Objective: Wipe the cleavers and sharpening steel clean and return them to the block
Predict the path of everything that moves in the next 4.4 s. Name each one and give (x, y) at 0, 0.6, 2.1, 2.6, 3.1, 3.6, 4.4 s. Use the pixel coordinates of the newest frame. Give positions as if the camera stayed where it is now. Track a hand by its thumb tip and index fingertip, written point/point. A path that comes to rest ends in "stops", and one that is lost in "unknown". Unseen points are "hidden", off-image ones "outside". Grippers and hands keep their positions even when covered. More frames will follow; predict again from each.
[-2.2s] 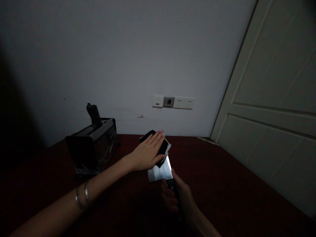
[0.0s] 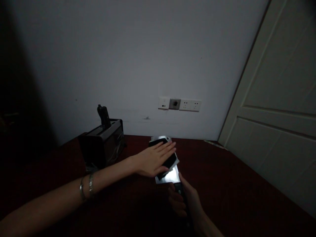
black and grey cleaning cloth: (164, 157) (169, 163) (169, 159) (163, 147) (165, 152) (165, 154) (169, 147)
left hand: (170, 172)/(177, 151) (174, 179)/(182, 156) (176, 172)/(179, 148) (171, 156)/(171, 136) (172, 163)/(173, 141) (173, 164)/(174, 143) (177, 159)/(179, 138)

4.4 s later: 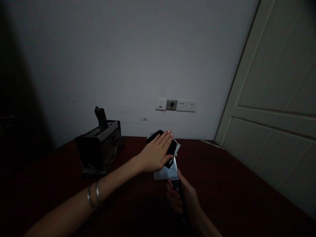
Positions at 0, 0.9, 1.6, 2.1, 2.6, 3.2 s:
steel cleaver with black handle: (166, 170) (165, 169) (164, 169) (168, 165) (170, 162) (170, 159)
black and grey cleaning cloth: (165, 147) (158, 140) (152, 128) (152, 156) (155, 175) (154, 177)
left hand: (173, 158)/(174, 137) (166, 147)/(166, 130) (153, 127)/(155, 121) (155, 156)/(156, 152) (155, 159)/(158, 161) (142, 159)/(151, 168)
right hand: (176, 171)/(172, 188) (175, 171)/(172, 188) (175, 171)/(170, 189) (179, 166)/(173, 182) (179, 163)/(174, 177) (178, 160)/(171, 172)

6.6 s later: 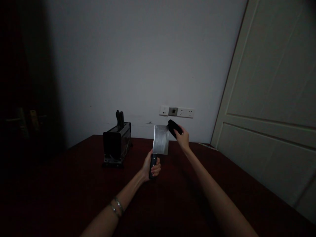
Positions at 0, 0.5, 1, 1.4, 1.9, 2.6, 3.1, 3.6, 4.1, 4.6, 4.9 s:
black and grey cleaning cloth: (174, 128) (160, 146) (161, 148) (168, 132) (167, 129) (158, 130) (157, 124) (165, 130) (164, 142) (165, 144) (167, 139)
right hand: (174, 130)/(176, 126) (165, 154)/(155, 147) (167, 158)/(157, 150) (170, 140)/(163, 133) (169, 138)/(162, 131) (160, 139)/(152, 132) (159, 131)/(152, 124) (167, 137)/(160, 129) (171, 152)/(161, 143) (170, 154)/(161, 144) (171, 146)/(163, 138)

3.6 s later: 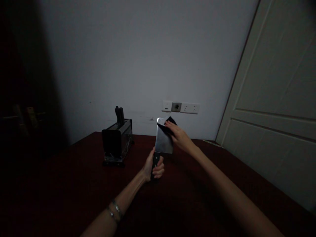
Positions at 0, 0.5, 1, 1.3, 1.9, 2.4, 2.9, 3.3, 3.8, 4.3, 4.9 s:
steel cleaver with black handle: (163, 145) (162, 144) (164, 146) (166, 148) (163, 146) (167, 150) (166, 147) (168, 149) (168, 146) stops
black and grey cleaning cloth: (168, 127) (166, 141) (167, 143) (170, 137) (167, 139) (167, 133) (164, 144) (173, 138) (167, 146) stops
left hand: (155, 148)/(157, 165) (155, 149)/(157, 165) (157, 151)/(159, 167) (158, 151)/(159, 168) (157, 150)/(158, 166) (160, 152)/(160, 169) (159, 150)/(160, 167) (165, 159)/(162, 168) (167, 166)/(163, 166) stops
right hand: (170, 135)/(162, 126) (174, 151)/(163, 141) (173, 153)/(163, 143) (174, 144)/(165, 136) (173, 149)/(164, 140) (171, 141)/(163, 134) (170, 153)/(160, 143) (176, 150)/(167, 141) (168, 157)/(162, 154) (166, 156)/(160, 154) (166, 157)/(160, 155)

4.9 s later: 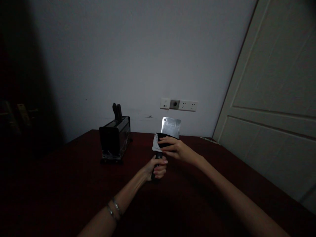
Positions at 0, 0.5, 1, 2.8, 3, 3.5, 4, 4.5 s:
black and grey cleaning cloth: (163, 143) (162, 142) (164, 142) hidden (185, 143) (171, 143) (169, 146) (168, 145)
left hand: (167, 163)/(163, 162) (167, 163)/(163, 162) (169, 165)/(163, 163) (171, 158)/(165, 160) stops

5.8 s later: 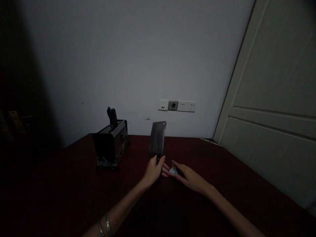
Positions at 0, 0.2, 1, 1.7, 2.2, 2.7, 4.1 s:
steel cleaver with black handle: (157, 145) (157, 141) (156, 135) (165, 133) (160, 142) (143, 131) (96, 105)
left hand: (166, 155)/(165, 161) (162, 147)/(164, 154) (158, 136)/(164, 142) (158, 121)/(158, 123) (167, 129)/(170, 124) (146, 106)/(149, 106) (98, 81)/(99, 84)
right hand: (175, 176)/(172, 162) (175, 170)/(172, 151) (161, 156)/(155, 145) (171, 119)/(170, 112) (168, 120)/(165, 114) (165, 109)/(162, 103) (144, 167)/(143, 162)

